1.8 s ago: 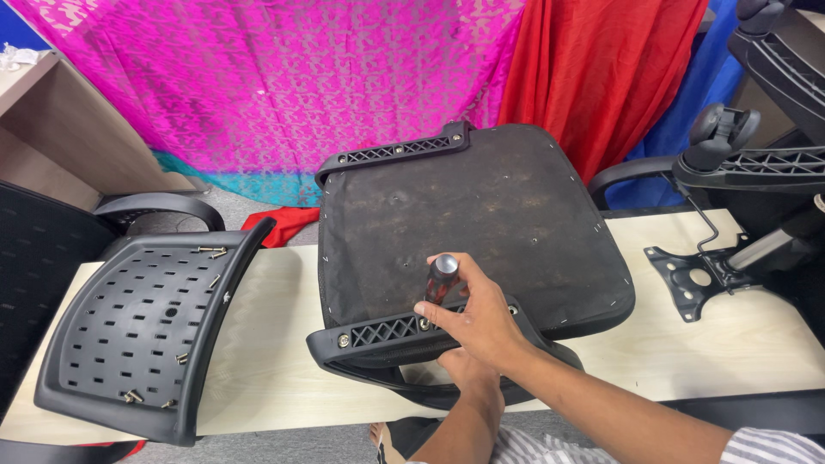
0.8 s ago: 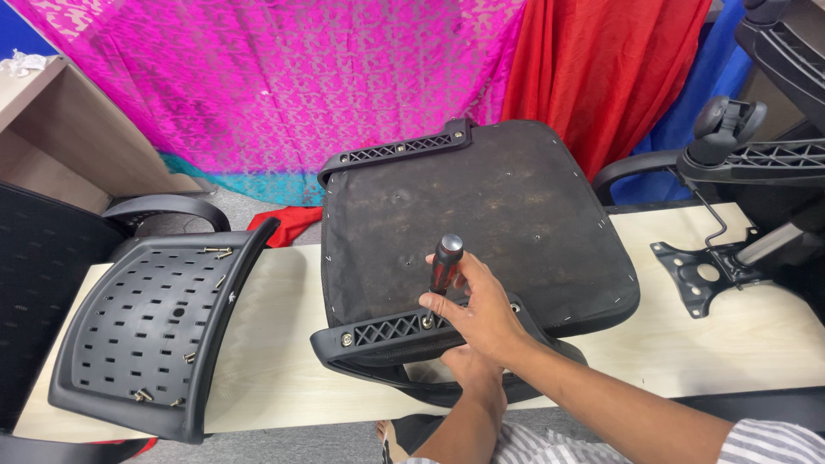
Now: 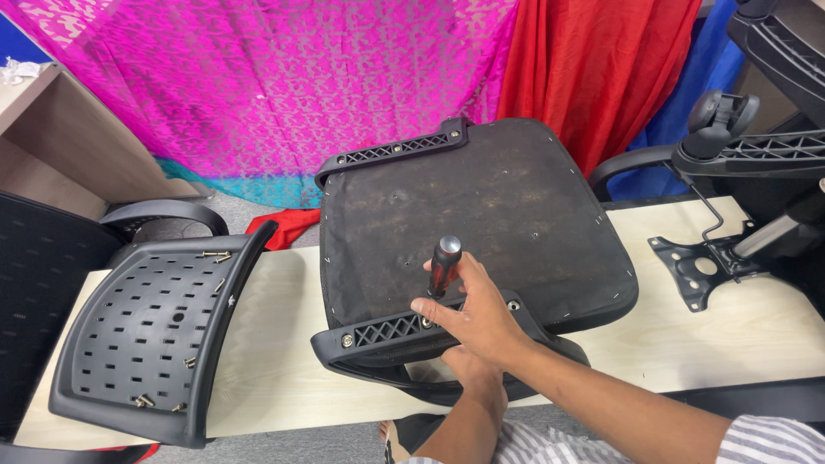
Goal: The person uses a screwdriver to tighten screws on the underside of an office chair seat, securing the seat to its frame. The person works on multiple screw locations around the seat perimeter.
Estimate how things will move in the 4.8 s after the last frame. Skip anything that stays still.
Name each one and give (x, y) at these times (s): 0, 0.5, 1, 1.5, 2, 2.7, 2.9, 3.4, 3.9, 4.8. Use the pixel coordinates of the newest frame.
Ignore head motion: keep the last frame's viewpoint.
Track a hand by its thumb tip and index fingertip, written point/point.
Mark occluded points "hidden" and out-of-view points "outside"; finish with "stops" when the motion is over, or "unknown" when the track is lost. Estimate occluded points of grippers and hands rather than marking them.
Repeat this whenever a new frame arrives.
red and black screwdriver: (442, 273) (419, 285) (444, 275) (427, 271) (436, 280) (435, 271) (444, 274) (426, 285) (449, 272) (435, 276)
left hand: (490, 314)/(485, 315) (485, 319)/(486, 317) (477, 319)/(480, 312) (482, 320)/(488, 322) (485, 323)/(490, 322) (478, 321)/(480, 313) (477, 323)/(478, 317) (493, 327)/(495, 334) stops
right hand: (417, 307)/(430, 269) (418, 310)/(421, 262) (419, 301)/(432, 275) (423, 302)/(423, 269) (417, 305)/(424, 286) (436, 303)/(426, 277) (422, 305)/(428, 283) (415, 315)/(422, 270) (439, 298)/(423, 261) (440, 300)/(420, 274)

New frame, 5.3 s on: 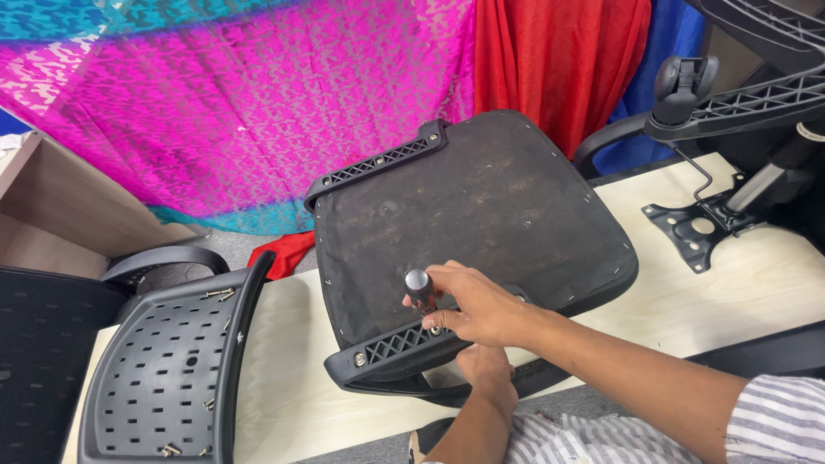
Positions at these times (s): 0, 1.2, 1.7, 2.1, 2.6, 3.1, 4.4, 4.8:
red and black screwdriver: (423, 295) (437, 289) (423, 292) (422, 281) (438, 286) (440, 302) (419, 313) (412, 307)
left hand: (484, 305)/(504, 335) (509, 313)/(508, 318) (537, 303)/(519, 307) (542, 304)/(511, 314) (526, 300)/(529, 308) (533, 291)/(529, 300) (494, 299)/(506, 314) (491, 299)/(486, 321)
right hand: (426, 326)/(411, 305) (426, 320)/(424, 288) (423, 323)/(423, 289) (430, 311)/(421, 296) (432, 316)/(430, 291) (431, 322)/(415, 269) (429, 319)/(421, 299) (419, 317)/(416, 296)

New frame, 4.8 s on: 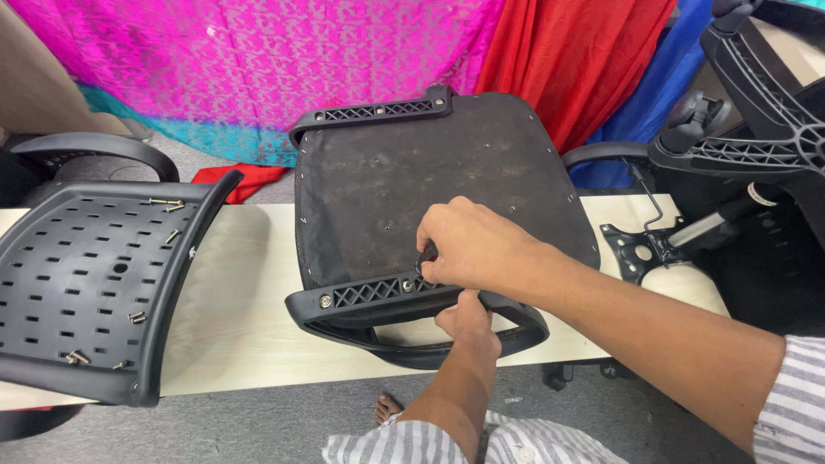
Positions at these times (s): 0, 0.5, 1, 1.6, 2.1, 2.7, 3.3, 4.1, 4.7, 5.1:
red and black screwdriver: (427, 259) (414, 262) (413, 266) (412, 271) (411, 270) (410, 268) hidden hidden hidden (399, 264)
right hand: (434, 270)/(430, 249) (429, 273)/(413, 256) (407, 250)/(436, 258) (421, 282)/(423, 260) (381, 264)/(432, 271) (427, 275)/(405, 259) (408, 262)/(423, 257) (392, 284)/(418, 253) (400, 269)/(387, 239) (411, 273)/(399, 255)

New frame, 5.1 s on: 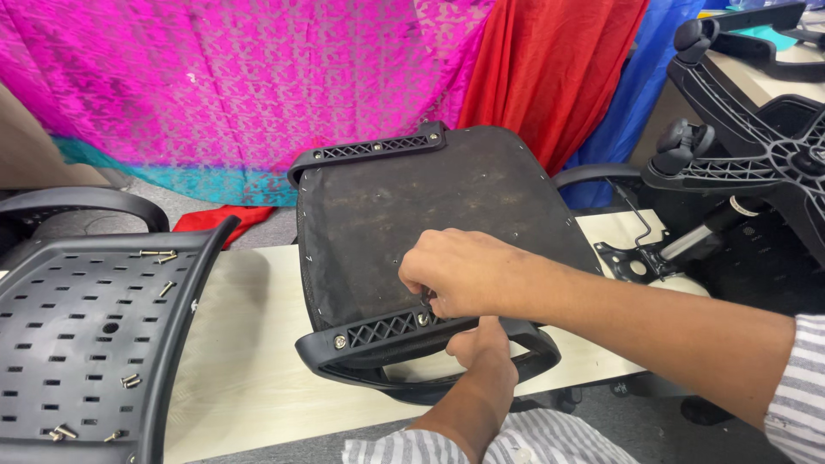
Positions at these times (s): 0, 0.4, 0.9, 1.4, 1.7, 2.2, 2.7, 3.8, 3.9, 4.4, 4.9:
red and black screwdriver: (427, 298) (436, 306) (439, 301) (434, 304) (431, 306) (430, 308) hidden (461, 263) (458, 284) (424, 276) (402, 289)
left hand: (496, 300)/(474, 335) (496, 299)/(473, 337) (496, 302)/(473, 338) (488, 292)/(468, 330) (480, 292)/(463, 332) (463, 286)/(453, 328) (441, 286)/(448, 330) (451, 292)/(458, 308) (445, 290)/(463, 308) (446, 291)/(458, 308) (452, 292)/(451, 307)
right hand: (440, 306)/(426, 289) (440, 327)/(435, 285) (450, 308)/(449, 297) (452, 327)/(444, 295) (455, 305)/(465, 302) (444, 306)/(446, 291) (446, 345)/(459, 308) (466, 285)/(488, 291) (471, 295)/(489, 291) (445, 302)/(457, 292) (425, 318)/(435, 309)

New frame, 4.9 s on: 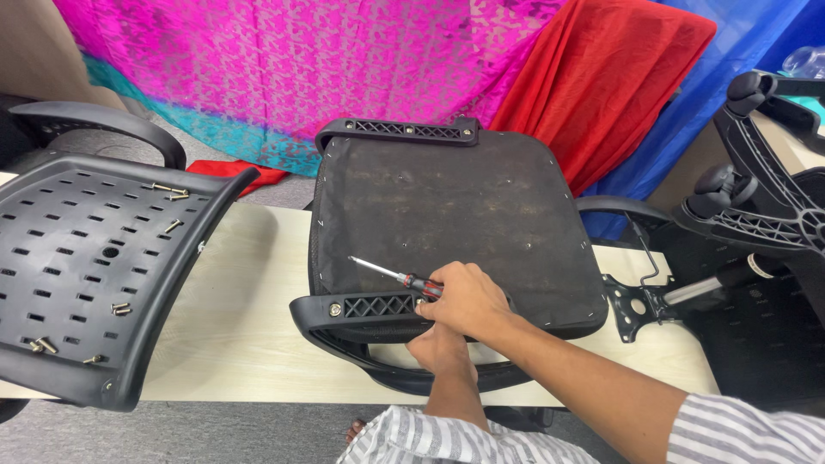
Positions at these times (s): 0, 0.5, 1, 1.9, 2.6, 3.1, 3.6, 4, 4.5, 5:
red and black screwdriver: (405, 280) (392, 295) (414, 279) (470, 266) (462, 267) (449, 269) (442, 277) (440, 273) stops
left hand: (451, 294)/(447, 309) (444, 292)/(443, 305) (449, 293)/(440, 298) (449, 295)/(455, 313) (444, 292)/(447, 304) (445, 295)/(446, 310) (444, 295)/(441, 303) (446, 291)/(433, 294) (447, 287)/(443, 301) (446, 284)/(443, 300)
right hand: (422, 314)/(433, 307) (425, 312)/(425, 302) (432, 290)/(438, 279) (476, 258)/(478, 233) (464, 265)/(469, 240) (467, 278)/(435, 232) (427, 296)/(428, 240) (448, 288)/(435, 242) (446, 280)/(441, 229) (423, 281)/(436, 245)

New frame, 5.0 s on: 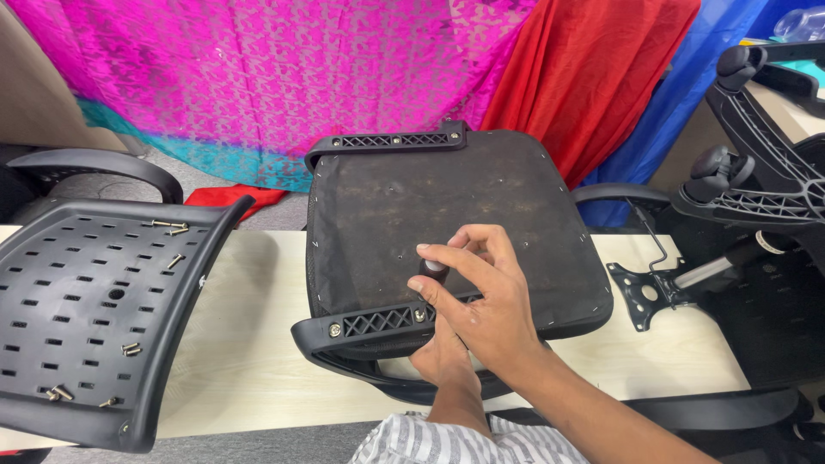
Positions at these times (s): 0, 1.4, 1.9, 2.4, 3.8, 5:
red and black screwdriver: (432, 273) (437, 283) (444, 285) (437, 279) hidden (430, 246)
left hand: (443, 285)/(443, 301) (445, 293)/(449, 305) (444, 295)/(448, 311) (442, 296)/(431, 304) (441, 296)/(429, 301) (443, 299)/(417, 320)
right hand: (413, 289)/(421, 252) (433, 295)/(431, 266) (433, 305)/(441, 286) (451, 297)/(436, 276) (419, 280)/(457, 276) (455, 255)/(456, 238)

